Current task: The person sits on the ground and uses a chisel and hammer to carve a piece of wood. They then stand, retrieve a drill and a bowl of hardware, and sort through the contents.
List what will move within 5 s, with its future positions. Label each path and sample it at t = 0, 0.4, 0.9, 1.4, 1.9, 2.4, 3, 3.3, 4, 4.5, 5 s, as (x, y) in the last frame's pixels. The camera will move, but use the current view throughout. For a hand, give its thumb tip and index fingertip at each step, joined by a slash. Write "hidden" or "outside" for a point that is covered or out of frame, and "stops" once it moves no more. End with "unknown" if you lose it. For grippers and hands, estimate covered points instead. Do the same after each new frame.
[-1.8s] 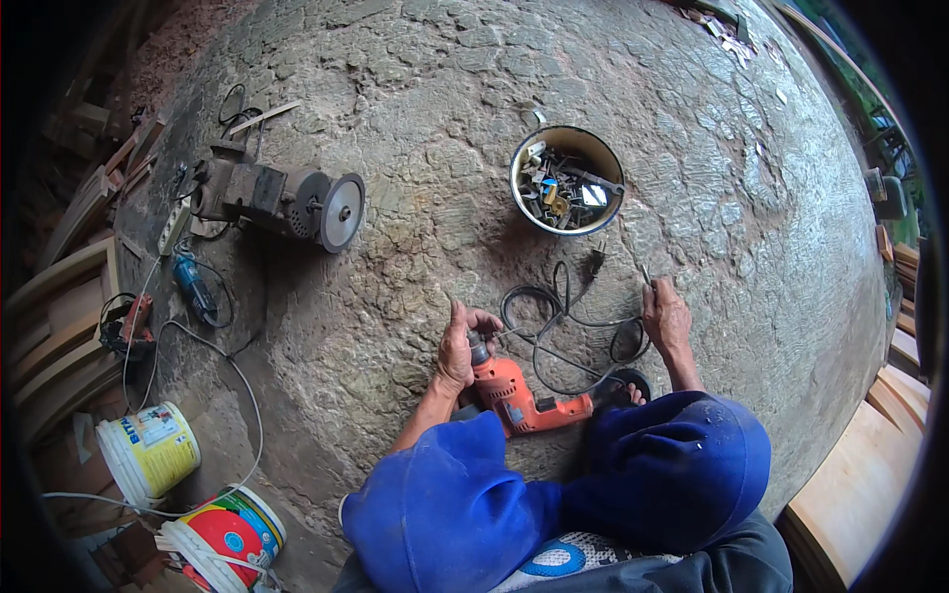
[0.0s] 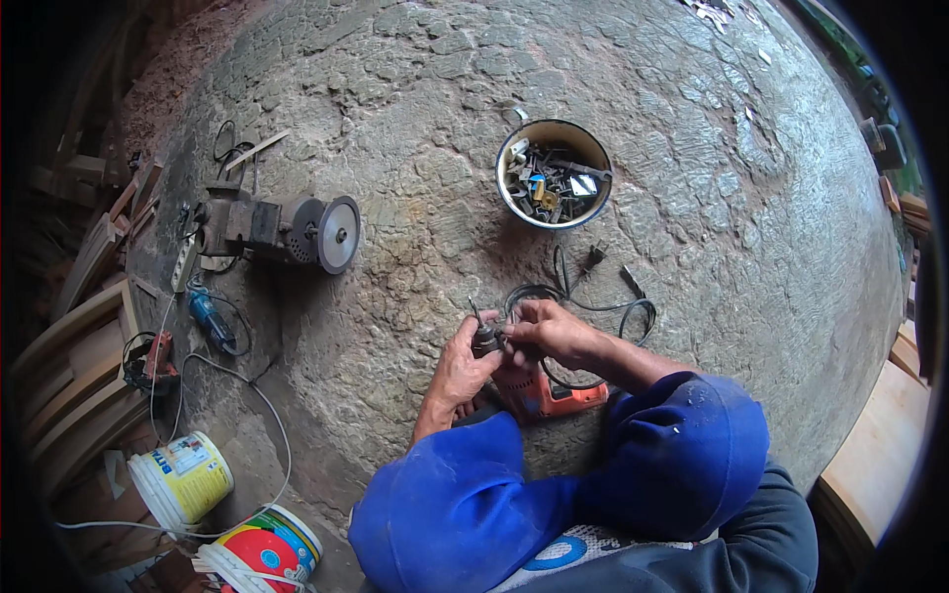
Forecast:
left hand: (504, 356)/(497, 315) (498, 358)/(494, 317) (496, 360)/(488, 313) (495, 356)/(486, 313) (496, 357)/(488, 313) (497, 360)/(492, 311) (502, 355)/(494, 309) (504, 357)/(495, 309) (498, 350)/(483, 311) (494, 342)/(474, 329) (484, 336)/(467, 327)
right hand: (505, 330)/(509, 334) (498, 337)/(493, 336) (492, 347)/(505, 365) (505, 347)/(501, 328) (500, 339)/(507, 360) (497, 341)/(506, 361) (501, 333)/(508, 353) (503, 332)/(509, 354) (528, 340)/(507, 313) (472, 320)/(477, 320) (553, 195)/(546, 189)

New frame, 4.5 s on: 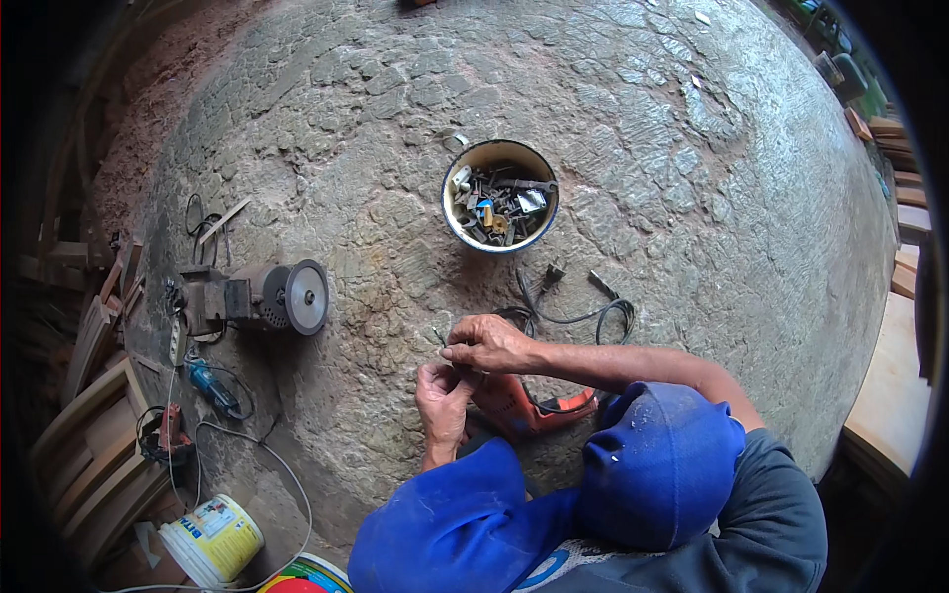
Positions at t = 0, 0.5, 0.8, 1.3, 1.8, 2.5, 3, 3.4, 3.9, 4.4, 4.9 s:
left hand: (474, 372)/(454, 362) (467, 365)/(449, 359) (433, 362)/(411, 351) (434, 363)/(417, 355) stops
right hand: (446, 355)/(454, 353) (503, 217)/(496, 212) (494, 232)/(473, 226) (517, 213)/(506, 212) (533, 187)/(517, 177) (504, 193)/(492, 196) (508, 180)/(490, 185) (517, 191)/(494, 201) (508, 184)/(505, 186) (495, 188)/(500, 185) (478, 175)/(482, 169)

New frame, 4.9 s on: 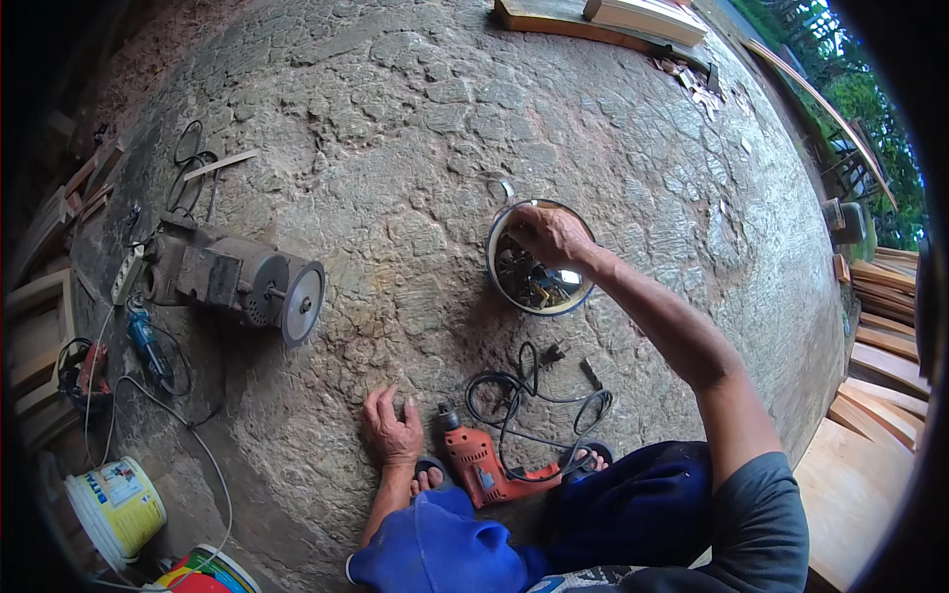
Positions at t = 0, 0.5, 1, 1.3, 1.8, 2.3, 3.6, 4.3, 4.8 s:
right hand: (516, 232)/(520, 227) (538, 209)/(529, 216) (551, 228)/(539, 220) (546, 245)/(530, 240) (576, 252)/(573, 250) (577, 296)/(581, 295) (561, 236)/(557, 235) (542, 231)/(544, 233) (557, 239)/(549, 237)

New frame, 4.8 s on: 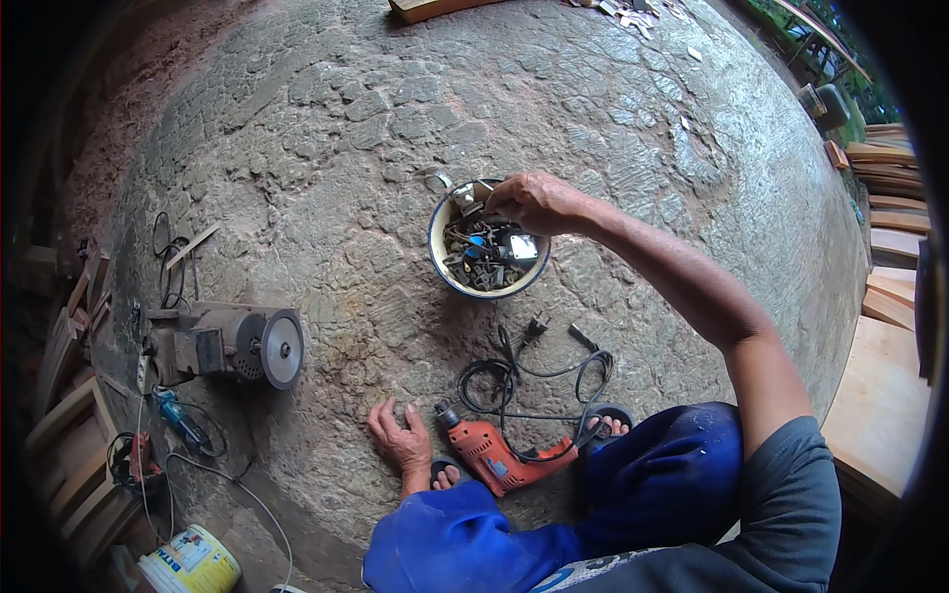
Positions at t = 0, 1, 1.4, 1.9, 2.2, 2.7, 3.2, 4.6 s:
enamel bowl of hardware: (489, 239) (469, 260) (470, 261) (453, 306) (458, 314) (457, 314) (451, 313) (446, 314)
thin drill bit: hidden hidden (535, 211) (513, 259) hidden hidden hidden hidden
right hand: (503, 214)/(496, 214) (498, 242)/(493, 223) (511, 259)/(513, 245) (511, 309)/(503, 300) (515, 307)/(504, 299) (502, 318)/(492, 317) (502, 296)/(495, 293) (498, 309)/(500, 313)

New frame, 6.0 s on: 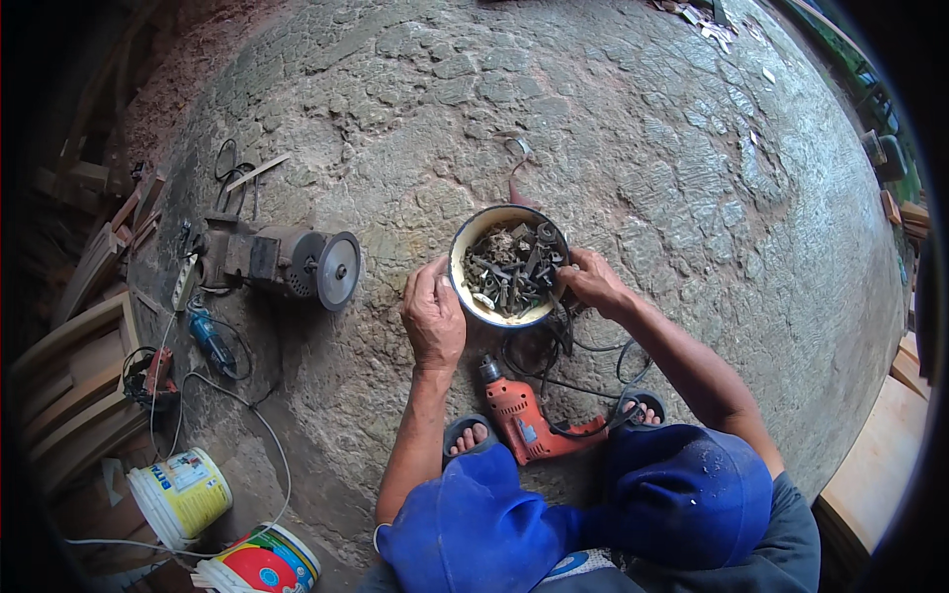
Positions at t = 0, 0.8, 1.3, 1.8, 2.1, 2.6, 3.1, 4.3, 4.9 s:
slender dark metal bit: hidden (457, 268) (462, 272) (467, 293) (467, 295) hidden hidden (463, 245) (462, 229)
left hand: (451, 283)/(440, 259) (442, 274)/(443, 268) (458, 284)/(463, 270) (463, 305)/(466, 288) (465, 311)/(469, 294) (459, 294)/(449, 261) (493, 302)/(502, 283) (445, 255)/(442, 245) (461, 269)/(467, 247)
right hand: (561, 272)/(554, 274) (555, 269)/(549, 271) (562, 276)/(554, 271) (561, 261)/(552, 245) (558, 268)/(548, 255) (559, 267)/(551, 258) (556, 267)/(546, 260) stops

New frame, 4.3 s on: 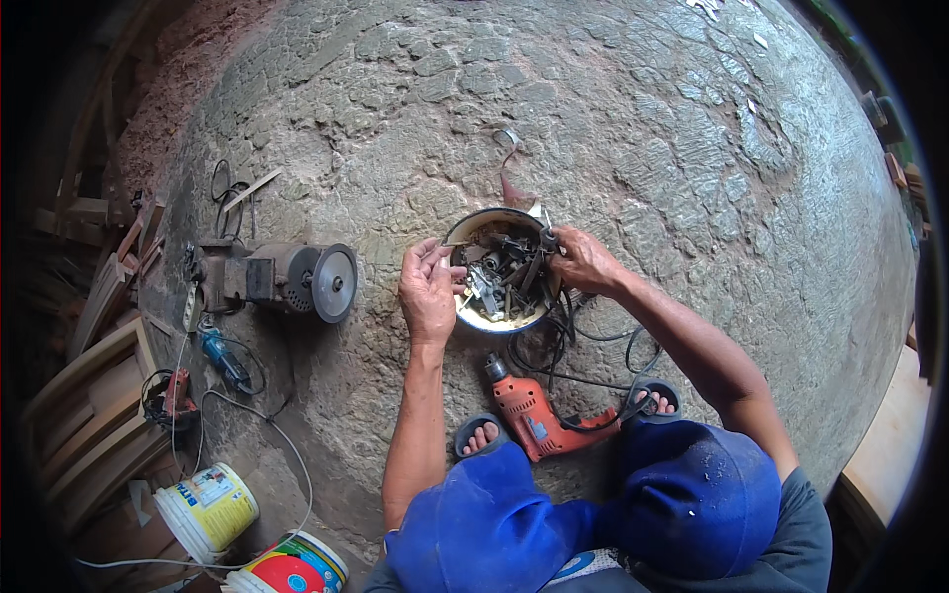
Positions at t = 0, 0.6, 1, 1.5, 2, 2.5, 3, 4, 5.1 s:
enamel bowl of hardware: (500, 270) (498, 268) (497, 270) (493, 272) (494, 272) (495, 271) (493, 275) (497, 271) (535, 210)
left hand: (441, 257)/(437, 247) (459, 269)/(463, 246) (490, 280)/(492, 260) (484, 269)/(480, 254) (500, 266)/(511, 236) (480, 283)/(487, 267) (490, 291)/(501, 275) (475, 289)/(491, 269) (515, 248)/(518, 242)
right hand: (553, 261)/(541, 244) (550, 259)/(541, 246) (550, 261)/(541, 247) (549, 262)/(537, 244) (549, 261)/(539, 246) (550, 262)/(538, 246) (547, 267)/(539, 249) (552, 266)/(550, 254) (586, 208)/(572, 195)

